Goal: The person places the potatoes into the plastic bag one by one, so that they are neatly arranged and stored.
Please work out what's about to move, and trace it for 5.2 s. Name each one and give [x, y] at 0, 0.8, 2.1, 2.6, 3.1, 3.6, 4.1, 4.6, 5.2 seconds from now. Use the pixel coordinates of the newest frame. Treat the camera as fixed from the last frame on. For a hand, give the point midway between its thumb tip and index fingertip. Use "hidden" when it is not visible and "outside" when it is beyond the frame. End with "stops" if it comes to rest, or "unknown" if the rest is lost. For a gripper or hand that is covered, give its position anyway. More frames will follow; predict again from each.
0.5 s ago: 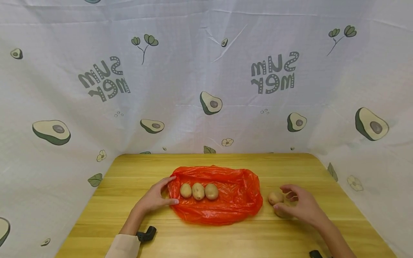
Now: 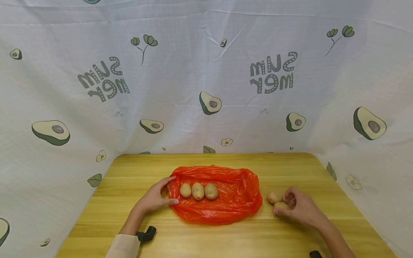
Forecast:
small yellow-brown potato: [281, 209] [281, 207] [263, 184] [248, 180] [233, 183] [225, 188] [223, 190] [223, 191] [221, 194]
right hand: [288, 207] [287, 209] [268, 186] [253, 182] [239, 186] [231, 191] [229, 195] [229, 192] [232, 187]

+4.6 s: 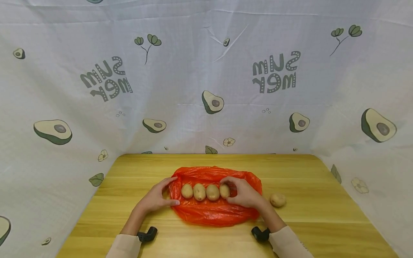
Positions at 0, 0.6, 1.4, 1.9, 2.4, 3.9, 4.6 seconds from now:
small yellow-brown potato: [277, 200] [277, 200] [277, 200] [277, 200] [277, 200] [276, 211] [272, 200]
right hand: [231, 193] [234, 188] [253, 187] [269, 190] [280, 195] [283, 211] [280, 198]

